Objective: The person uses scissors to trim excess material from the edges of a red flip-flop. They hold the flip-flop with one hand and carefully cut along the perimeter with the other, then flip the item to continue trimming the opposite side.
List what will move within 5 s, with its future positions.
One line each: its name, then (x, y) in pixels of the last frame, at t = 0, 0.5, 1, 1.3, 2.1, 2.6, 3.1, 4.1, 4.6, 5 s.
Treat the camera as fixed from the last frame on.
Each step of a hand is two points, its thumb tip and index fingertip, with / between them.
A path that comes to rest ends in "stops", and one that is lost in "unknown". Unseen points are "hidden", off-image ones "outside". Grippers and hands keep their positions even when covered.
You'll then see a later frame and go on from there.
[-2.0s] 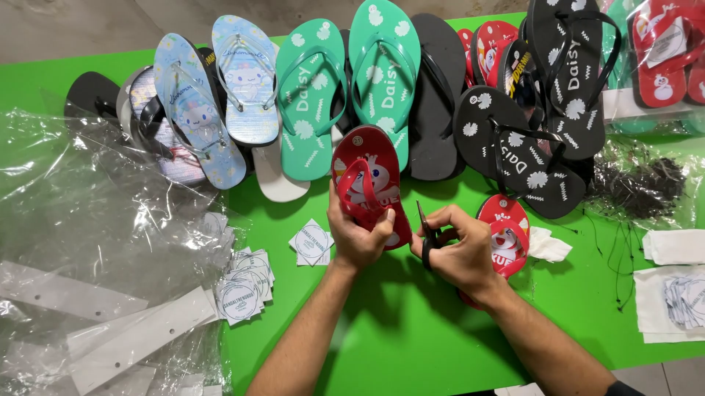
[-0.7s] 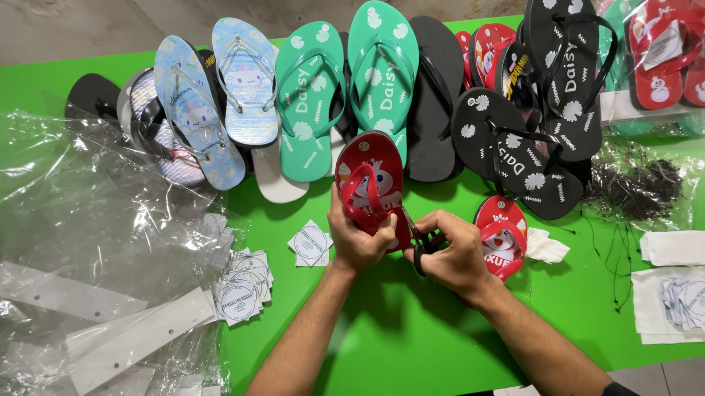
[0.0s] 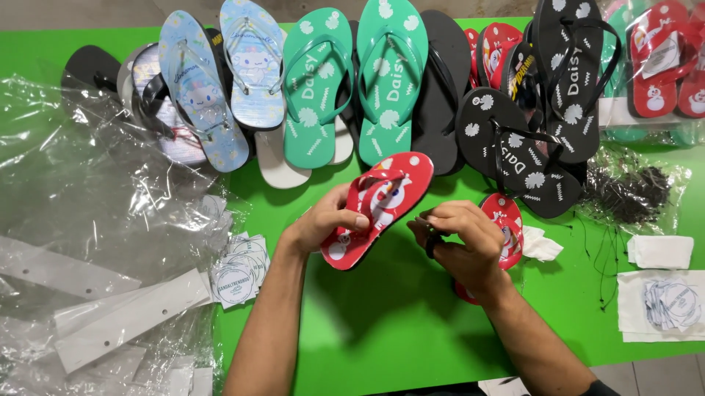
red cartoon flip-flop: (378, 209) (382, 224) (388, 227) stops
black-handled scissors: (431, 230) (430, 242) (424, 237) stops
left hand: (367, 225)/(382, 208) (376, 232)/(384, 228) (384, 231)/(388, 230) (383, 230)/(388, 228) (385, 229)/(392, 228) stops
right hand: (414, 223)/(430, 223) (440, 225)/(440, 237) (425, 229)/(432, 238) (425, 229)/(432, 238) (420, 232)/(430, 240) (422, 230)/(431, 239) (421, 230)/(427, 237) (424, 231)/(431, 237) stops

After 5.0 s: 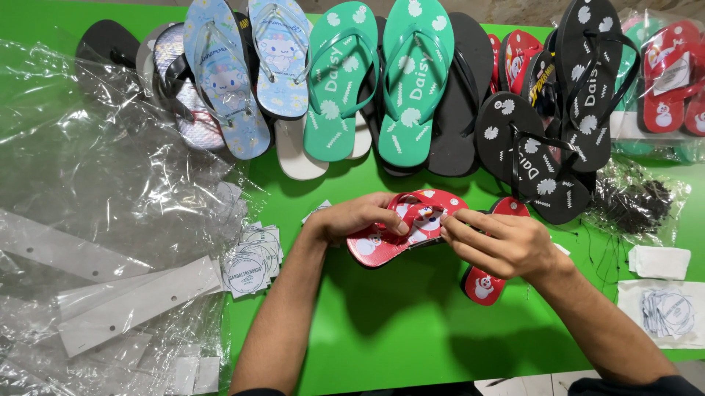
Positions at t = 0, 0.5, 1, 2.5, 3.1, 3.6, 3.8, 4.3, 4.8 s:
red cartoon flip-flop: (407, 225) (407, 226) (408, 226) (410, 226) (416, 226) (409, 179) (400, 178) stops
black-handled scissors: (444, 239) (444, 240) (444, 240) (446, 239) (450, 241) (473, 243) (468, 248) (463, 243) (459, 233)
left hand: (406, 229)/(413, 228) (404, 227)/(411, 226) (406, 228)/(413, 227) (408, 230)/(414, 229) (416, 232)/(428, 223) (423, 201)/(409, 152) (420, 204)/(398, 159) stops
right hand: (449, 231)/(457, 239) (451, 231)/(460, 240) (446, 234)/(455, 239) (453, 233)/(459, 240) (455, 236)/(464, 247) (451, 239)/(468, 232) (440, 253)/(459, 238) (437, 254)/(450, 232) (435, 240)/(457, 221)

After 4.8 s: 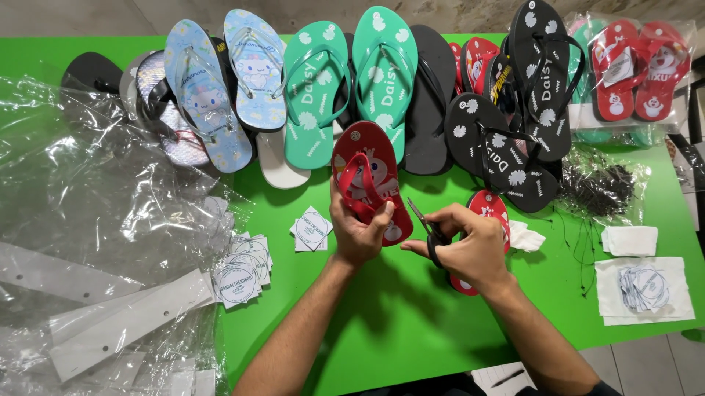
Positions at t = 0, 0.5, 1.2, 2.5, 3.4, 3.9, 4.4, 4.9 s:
black-handled scissors: (431, 231) (425, 232) (425, 232) (420, 237) (418, 236) (422, 233) (419, 235) (416, 236)
left hand: (390, 203)/(362, 166) (395, 206)/(368, 170) stops
right hand: (410, 240)/(428, 220) (416, 236)/(423, 220) (415, 237)/(421, 229) stops

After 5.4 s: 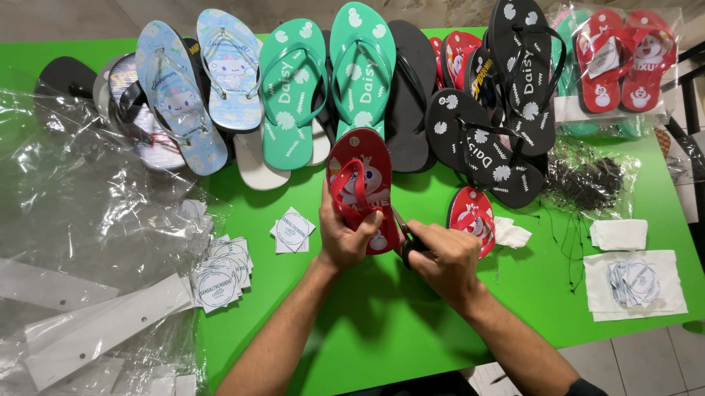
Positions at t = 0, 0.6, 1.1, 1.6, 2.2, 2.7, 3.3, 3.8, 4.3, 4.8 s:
left hand: (380, 212)/(361, 172) (376, 210)/(358, 170) (380, 211)/(361, 172) (377, 211)/(360, 172) (372, 208)/(365, 159) (378, 212)/(359, 174) stops
right hand: (416, 243)/(408, 229) (405, 236)/(403, 227) (409, 234)/(404, 225) (399, 233)/(403, 226) (401, 224)/(408, 216) (405, 239)/(405, 227) (403, 235)/(404, 228) (404, 234)/(404, 224) (406, 237)/(405, 226) (400, 235)/(403, 228)

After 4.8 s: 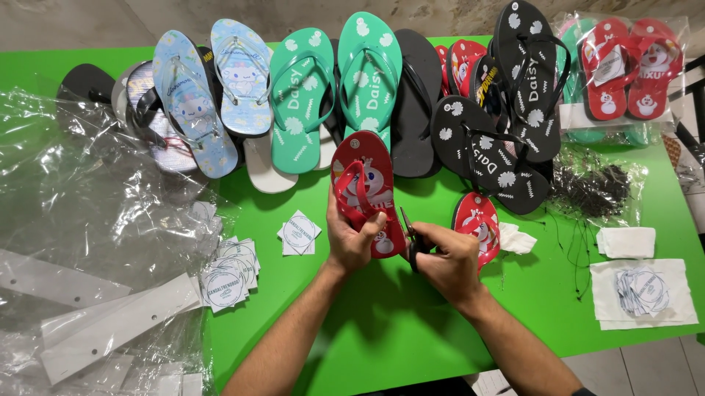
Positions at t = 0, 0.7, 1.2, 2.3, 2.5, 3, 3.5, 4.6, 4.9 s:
red cartoon flip-flop: (367, 194) (368, 196) (362, 194) (364, 195) (367, 196) (362, 193) (365, 196) (370, 196) (375, 210)
left hand: (383, 217)/(364, 177) (384, 216)/(366, 179) (378, 215)/(361, 176) (382, 218)/(364, 179) (384, 220)/(366, 181) (369, 212)/(362, 170) (381, 220)/(359, 178) (377, 212)/(373, 174) (372, 221)/(383, 204)
right hand: (406, 239)/(409, 232) (407, 243)/(408, 234) (404, 239)/(405, 231) (403, 243)/(404, 233) (407, 243)/(406, 233) (396, 233)/(407, 228) (402, 241)/(404, 231) (403, 228)/(412, 221) (418, 214)/(435, 200)

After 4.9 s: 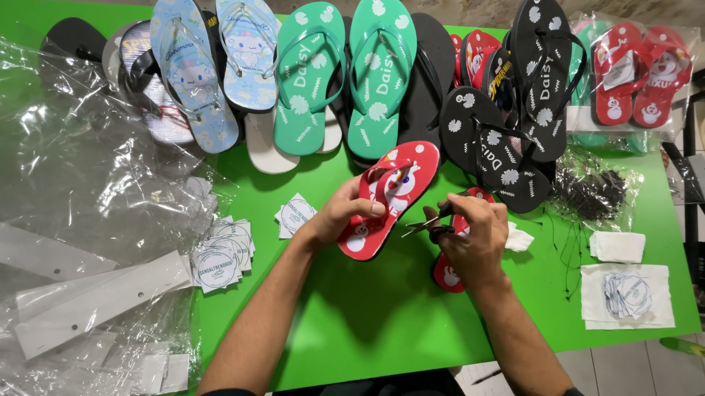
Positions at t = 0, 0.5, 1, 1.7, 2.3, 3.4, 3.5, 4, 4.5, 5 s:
red cartoon flip-flop: (388, 200) (384, 215) (385, 220) (387, 221) stops
left hand: (384, 211)/(395, 195) (381, 221)/(390, 215) (383, 226)/(388, 220) (387, 222)/(387, 224) (389, 225)/(390, 226) stops
right hand: (428, 208)/(450, 194) (453, 212)/(443, 211) (441, 209)/(433, 211) (438, 205)/(440, 212) (438, 207)/(443, 217) (439, 203)/(442, 214) (439, 205)/(443, 214) (442, 201)/(445, 213) (439, 216)/(443, 225) (439, 207)/(445, 217)

